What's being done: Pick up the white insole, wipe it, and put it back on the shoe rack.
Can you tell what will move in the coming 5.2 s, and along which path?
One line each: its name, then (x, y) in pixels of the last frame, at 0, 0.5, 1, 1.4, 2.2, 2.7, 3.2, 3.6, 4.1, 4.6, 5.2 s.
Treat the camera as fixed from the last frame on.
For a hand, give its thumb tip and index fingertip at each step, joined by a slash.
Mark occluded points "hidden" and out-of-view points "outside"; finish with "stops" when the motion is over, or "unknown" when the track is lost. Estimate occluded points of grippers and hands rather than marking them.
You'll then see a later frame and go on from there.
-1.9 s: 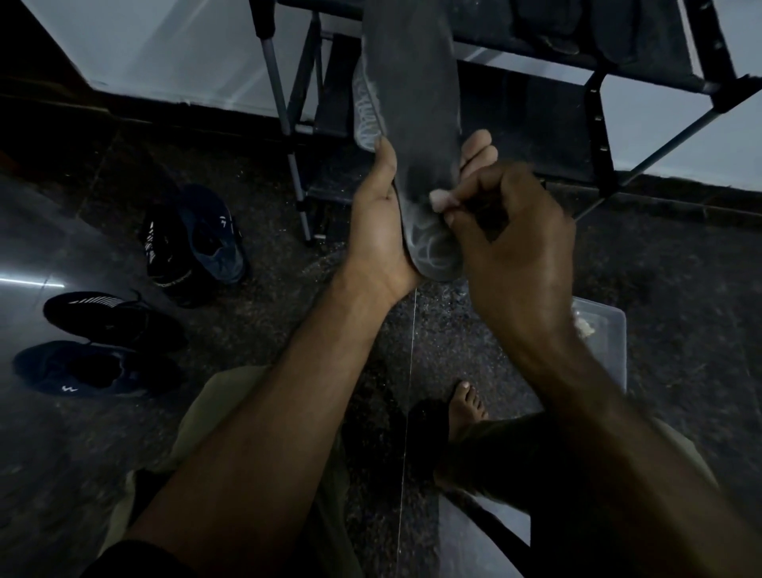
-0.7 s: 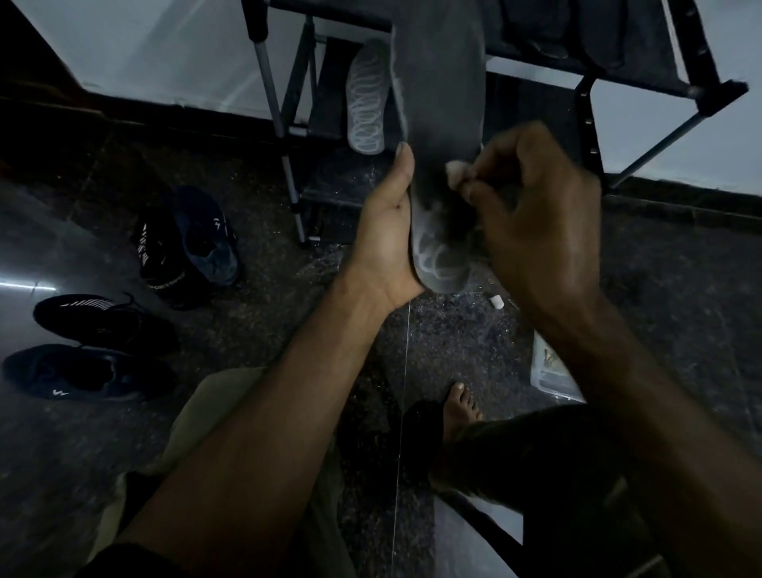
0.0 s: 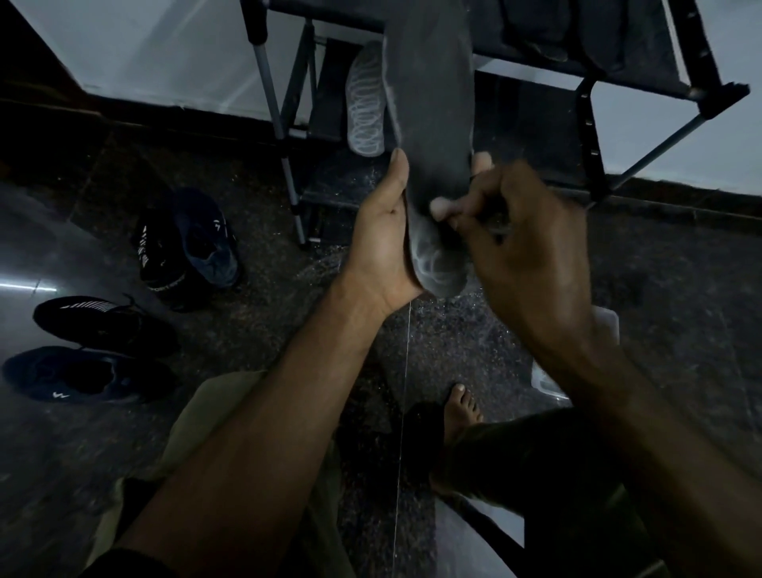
dark grey insole: (432, 133) (426, 139) (432, 143) (422, 139) (421, 136) (399, 132) (393, 139) (398, 136) (400, 132) (401, 130) (392, 135)
small crumpled wipe: (442, 209) (405, 248) (403, 242) (397, 243) (423, 210) (415, 235) (427, 238) (442, 199) (436, 200) (427, 205) (400, 254)
left hand: (406, 158)/(478, 169) (399, 161)/(463, 175) (400, 163)/(466, 177) (396, 159)/(467, 172) (394, 151)/(470, 157) (379, 145)/(448, 142) (371, 147)/(443, 144) (377, 146)/(456, 144) (378, 147)/(456, 145) (377, 148)/(455, 148) (372, 150)/(446, 151)
right hand: (462, 213)/(470, 209) (430, 247)/(440, 256) (424, 244)/(442, 253) (412, 244)/(436, 254) (445, 211)/(464, 226) (438, 244)/(453, 261) (448, 251)/(457, 266) (461, 207)/(468, 230) (459, 202)/(465, 231) (448, 211)/(459, 235) (424, 269)/(434, 286)

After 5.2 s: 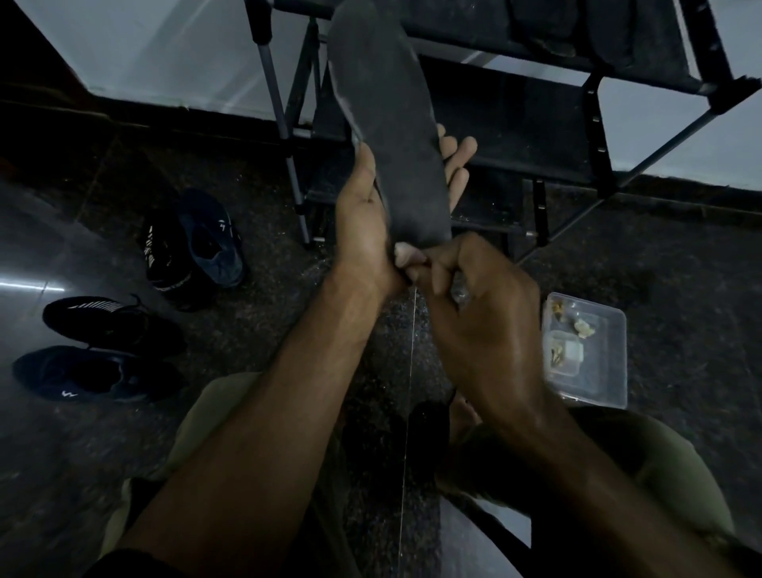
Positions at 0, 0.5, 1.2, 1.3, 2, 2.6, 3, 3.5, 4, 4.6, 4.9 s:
dark grey insole: (398, 133) (394, 136) (463, 162) (463, 174) (472, 207) (461, 208) (456, 207) (469, 203) (476, 205) (449, 243) (445, 241)
small crumpled wipe: (406, 254) (409, 257) (471, 129) (477, 147) (495, 172) (441, 133) (439, 130) (468, 68) (484, 70) (513, 103) (493, 162)
left hand: (377, 149)/(452, 149) (368, 147)/(442, 145) (440, 157)/(496, 153) (472, 187)/(509, 174) (476, 237)/(491, 169) (477, 223)/(485, 156) (472, 228)/(470, 150) (473, 233)/(474, 147) (475, 236)/(477, 151) (477, 210)/(488, 195) (458, 210)/(476, 190)
right hand: (430, 269)/(440, 286) (429, 269)/(439, 285) (472, 136)/(503, 130) (480, 154)/(510, 150) (498, 170)/(524, 170) (468, 125)/(469, 126) (464, 117)/(471, 129) (484, 52)/(497, 79) (504, 53)/(508, 76) (511, 114)/(549, 101) (503, 166)/(520, 163)

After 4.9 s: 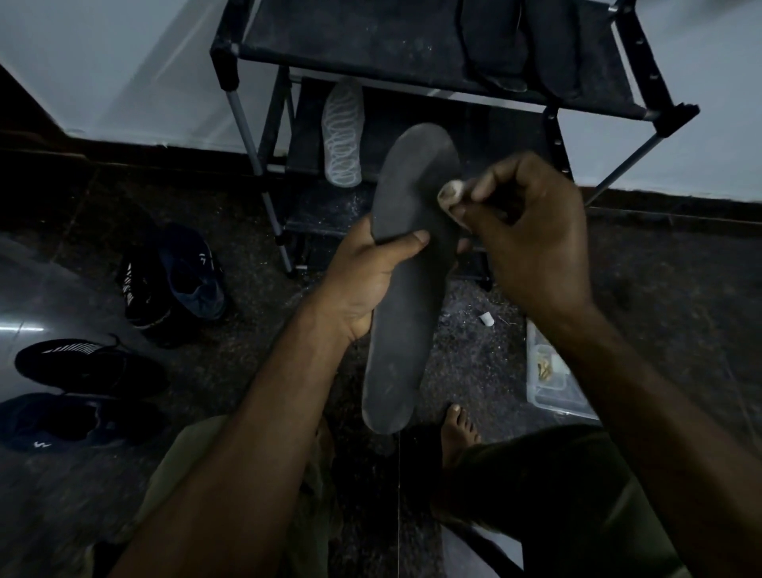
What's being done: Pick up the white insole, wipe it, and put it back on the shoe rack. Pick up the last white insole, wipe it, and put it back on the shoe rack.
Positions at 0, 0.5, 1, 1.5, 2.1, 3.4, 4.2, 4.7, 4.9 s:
dark grey insole: (413, 272) (413, 269) (414, 271) (426, 281) (419, 274) (398, 185) (441, 40) (445, 26) (447, 28)
small crumpled wipe: (451, 197) (451, 199) (449, 220) (392, 160) (485, 97) (446, 317) (459, 144) (462, 129) (460, 131)
left hand: (423, 241)/(438, 222) (424, 242)/(427, 208) (424, 243)/(427, 204) (446, 247)/(449, 206) (436, 241)/(433, 211) (362, 187)/(412, 187) (402, 88)/(413, 80) (419, 74)/(401, 62) (418, 65)/(401, 63)
right hand: (460, 201)/(476, 197) (471, 200)/(475, 197) (474, 223)/(469, 228) (424, 154)/(412, 163) (499, 96)/(513, 89) (428, 261)/(417, 280) (449, 104)/(444, 101) (454, 87)/(456, 110) (450, 93)/(457, 110)

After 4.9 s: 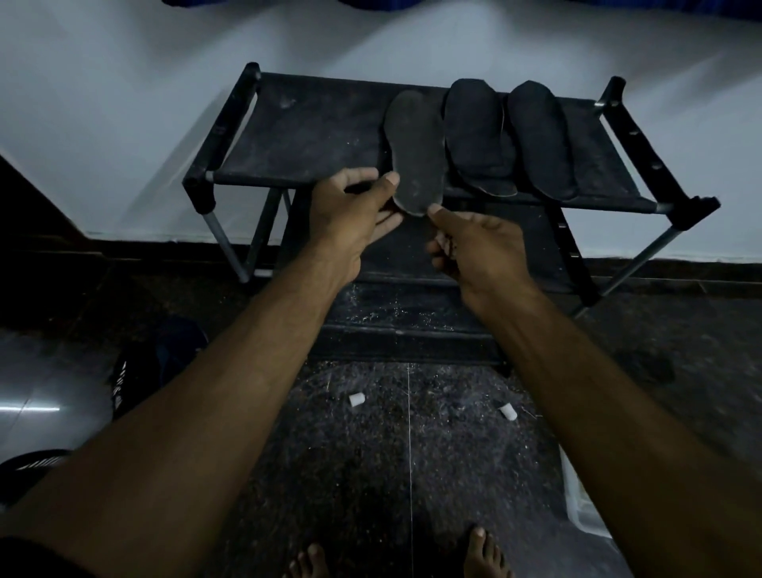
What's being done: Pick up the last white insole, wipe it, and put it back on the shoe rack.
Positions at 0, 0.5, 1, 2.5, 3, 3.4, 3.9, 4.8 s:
dark grey insole: (416, 151) (416, 136) (425, 172) stops
insole with white scribbles: (278, 288) (278, 288) (278, 288) (450, 363) (380, 463) (367, 410) (400, 428) (451, 454)
small crumpled wipe: (444, 244) (436, 222) (430, 283) (463, 399) (442, 511) (448, 403) (444, 313) (436, 326)
left hand: (395, 179)/(379, 176) (401, 189)/(389, 178) (304, 248)/(317, 260) (396, 435)/(397, 435) (303, 320)/(398, 325) (307, 307)/(387, 306) (351, 312)/(421, 322) (422, 332)/(468, 328)
right hand: (431, 206)/(438, 224) (428, 191)/(429, 205) (428, 244)/(419, 266) (451, 353)/(439, 368) (417, 461)/(397, 459) (440, 388)/(425, 375) (439, 312)/(444, 294) (454, 331)/(447, 312)

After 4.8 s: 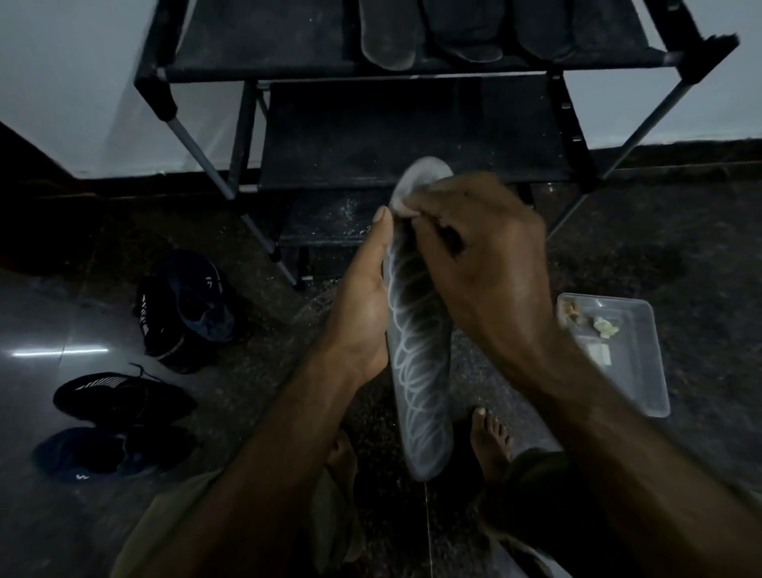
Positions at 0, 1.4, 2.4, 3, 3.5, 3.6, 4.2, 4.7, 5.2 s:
insole with white scribbles: (419, 316) (418, 330) (403, 318) (381, 304) (385, 285) (399, 281) (408, 270) (407, 280) (411, 288)
small crumpled wipe: (407, 206) (392, 205) (378, 224) (353, 245) (352, 240) (381, 211) (414, 176) (394, 190) (427, 164)
left hand: (393, 213)/(444, 209) (382, 213)/(451, 217) (340, 198)/(428, 207) (328, 193)/(420, 203) (322, 183)/(410, 188) (332, 180)/(420, 189) (347, 173)/(429, 182) (357, 174)/(425, 181) (372, 181)/(442, 189)
right hand: (424, 208)/(418, 191) (415, 206)/(400, 192) (397, 225)/(384, 214) (369, 247)/(360, 233) (369, 240)/(360, 226) (393, 215)/(389, 204) (415, 177)/(416, 171) (400, 187)/(401, 185) (432, 159)/(436, 167)

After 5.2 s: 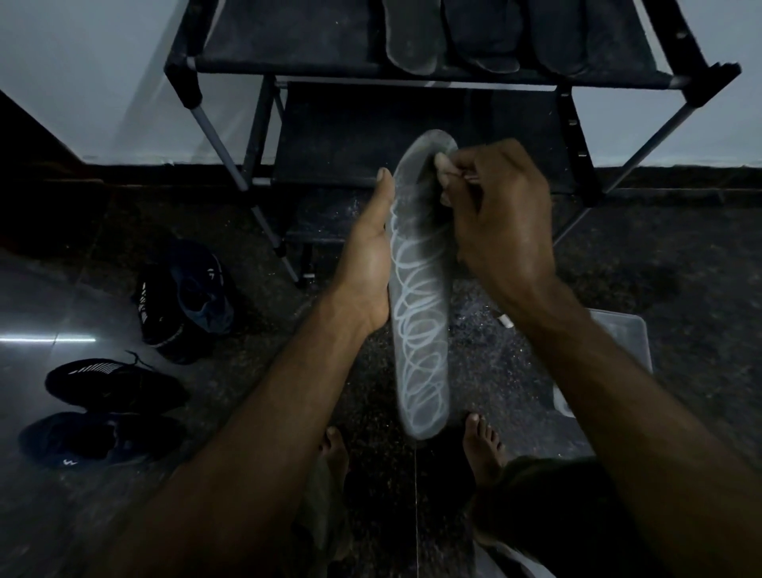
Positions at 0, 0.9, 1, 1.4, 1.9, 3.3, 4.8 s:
insole with white scribbles: (420, 284) (417, 286) (413, 287) (406, 288) (385, 275) (405, 292) (417, 287)
small crumpled wipe: (444, 164) (418, 173) (419, 171) (409, 182) (363, 217) (402, 186) (439, 168)
left hand: (391, 177)/(457, 189) (392, 173)/(459, 189) (390, 171)/(460, 191) (367, 168)/(452, 188) (326, 153)/(439, 191) (364, 166)/(452, 192) (394, 172)/(459, 194)
right hand: (450, 159)/(453, 168) (427, 174)/(426, 171) (429, 167)/(430, 169) (418, 179)/(418, 179) (385, 217)/(376, 210) (409, 184)/(414, 188) (445, 166)/(443, 181)

